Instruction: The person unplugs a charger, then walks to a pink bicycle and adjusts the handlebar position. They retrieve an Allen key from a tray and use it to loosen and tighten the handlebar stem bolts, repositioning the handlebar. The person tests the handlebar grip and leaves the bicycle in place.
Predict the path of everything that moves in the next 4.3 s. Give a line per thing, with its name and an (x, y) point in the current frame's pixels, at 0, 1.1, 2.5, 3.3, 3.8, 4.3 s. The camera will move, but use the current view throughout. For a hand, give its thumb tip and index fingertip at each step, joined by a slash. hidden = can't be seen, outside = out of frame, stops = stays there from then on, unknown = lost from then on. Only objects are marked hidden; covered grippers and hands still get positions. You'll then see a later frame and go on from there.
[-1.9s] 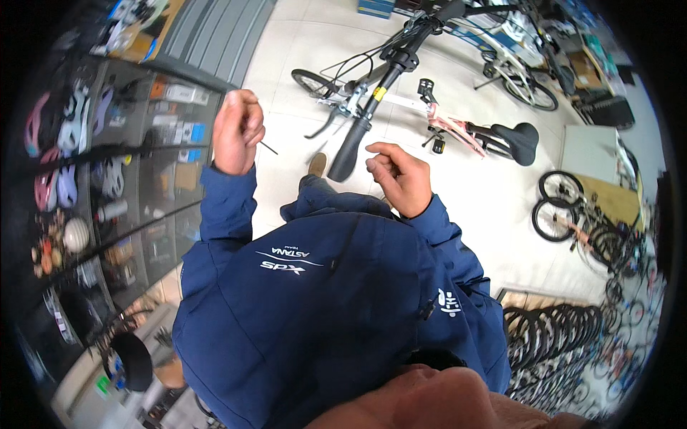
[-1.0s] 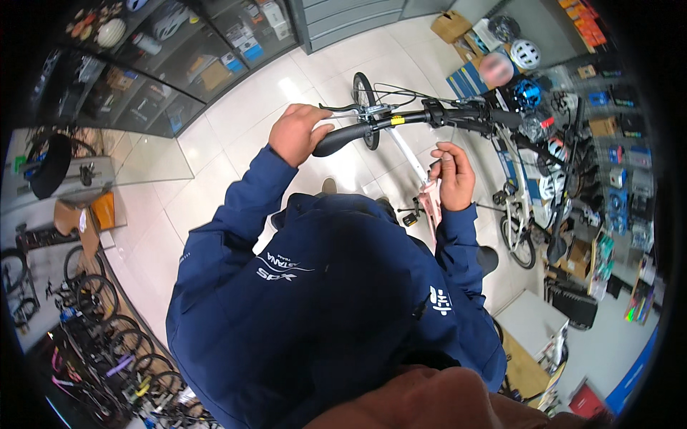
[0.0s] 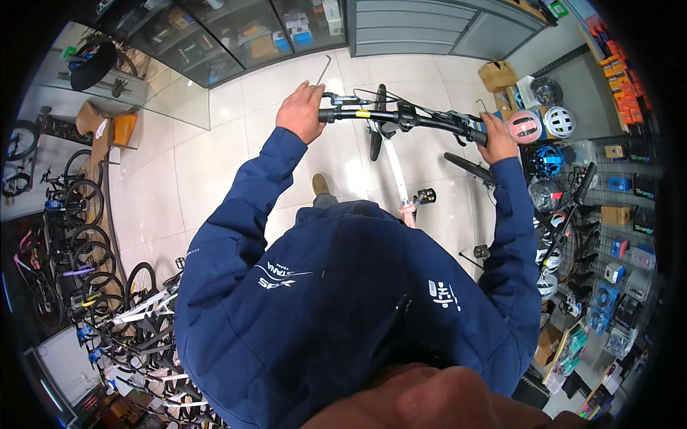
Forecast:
pink and white folding bicycle: (394, 163) (395, 169) (368, 113) (365, 145) stops
long Allen key: (323, 71) (329, 69) (291, 117) (302, 89) stops
left hand: (321, 117)/(323, 86) (325, 112)/(328, 86) (293, 113)/(308, 118) (300, 93)/(315, 103) (312, 97)/(320, 103) (311, 97)/(317, 103)
right hand: (482, 143)/(483, 112) (337, 86)/(350, 98) (326, 109)/(327, 100) (352, 100)/(350, 94) (352, 103)/(348, 99) (351, 108)/(358, 104)

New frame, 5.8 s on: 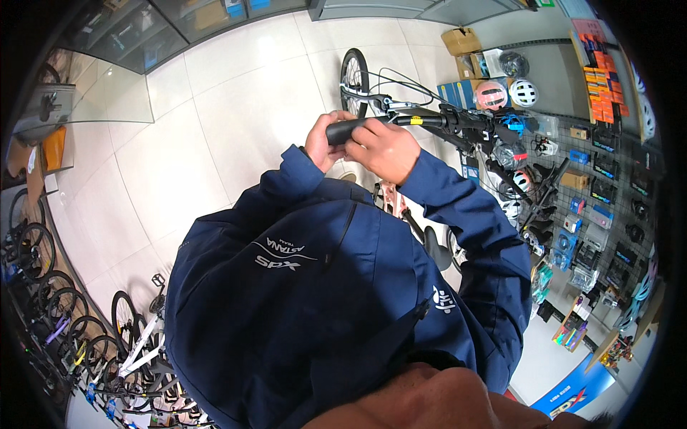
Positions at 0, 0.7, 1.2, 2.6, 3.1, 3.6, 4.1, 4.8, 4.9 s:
pink and white folding bicycle: (403, 123) (391, 146) (394, 142) (437, 146) (427, 147) (427, 148) (423, 148) stops
long Allen key: hidden hidden (328, 100) (391, 70) stops
small Allen key: hidden hidden hidden (385, 134) (376, 138) (375, 133) (379, 133) (404, 116) (403, 116)
left hand: (331, 114)/(346, 123) (340, 113)/(356, 121) (350, 114)/(343, 120) (376, 140)/(380, 122) (354, 128)/(359, 112) (353, 127)/(356, 111) (352, 125)/(353, 114) (366, 133)/(351, 115) (367, 130)/(352, 113)
right hand: (357, 152)/(356, 145) (368, 67)/(370, 60) (413, 109)/(386, 80) (377, 154)/(369, 150) (369, 152)/(357, 159) (362, 141)/(347, 145) (364, 148)/(355, 148) (428, 118)/(420, 111) (426, 117)/(420, 111)

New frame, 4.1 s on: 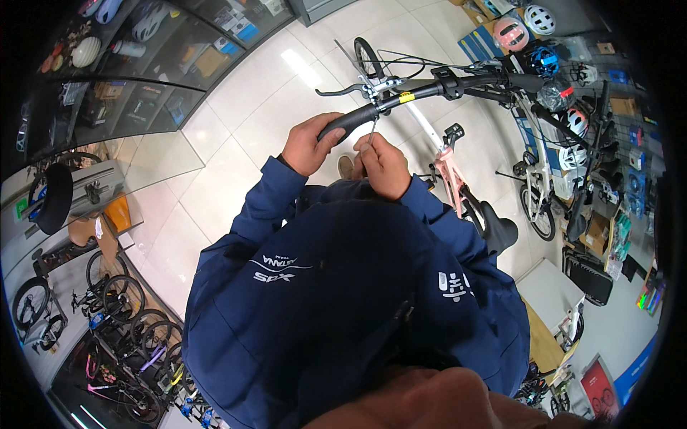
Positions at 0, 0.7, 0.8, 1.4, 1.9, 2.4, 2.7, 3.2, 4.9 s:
pink and white folding bicycle: (426, 125) (429, 126) (429, 125) (430, 125) (435, 127) (439, 127) (443, 129) (444, 128) (425, 124)
small Allen key: (374, 128) (391, 100) (390, 100) (388, 102) (381, 101) (382, 102) (384, 100) (384, 98) (410, 127)
left hand: (342, 131)/(342, 119) (363, 131)/(341, 119) (363, 128)/(342, 117) (356, 123)/(345, 117) (354, 116)/(339, 112) (361, 119)/(347, 117) (359, 116)/(343, 99) (360, 115)/(343, 86) (399, 123)/(375, 116)
right hand: (363, 149)/(355, 150) (417, 91)/(406, 87) (415, 91)/(406, 87) (412, 90)/(402, 85) (400, 92)/(394, 86) (400, 85)/(390, 80) (400, 84)/(390, 80) (400, 81)/(391, 77) (414, 144)/(417, 152)

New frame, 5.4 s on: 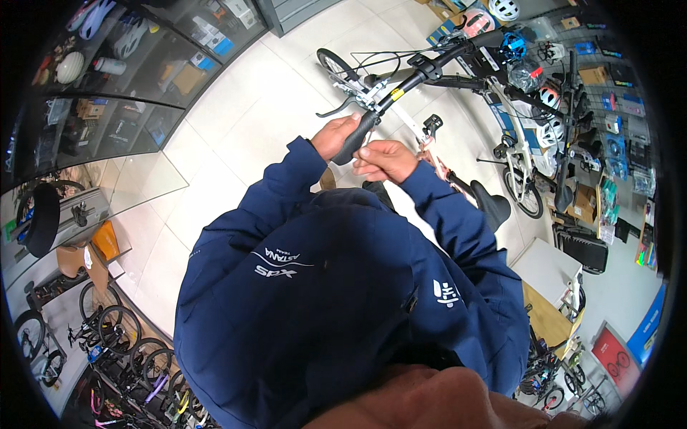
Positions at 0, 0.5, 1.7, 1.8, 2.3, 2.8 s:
pink and white folding bicycle: (410, 122) (409, 125) (400, 119) (399, 114) (400, 118) (400, 120)
small Allen key: (367, 139) (368, 160) (388, 124) (385, 127) (381, 131) (387, 118)
right hand: (364, 148)/(358, 155) (375, 137)/(373, 133) (399, 128)/(396, 125) (389, 135)/(388, 135) (380, 136)/(377, 137) (399, 125)/(397, 120)

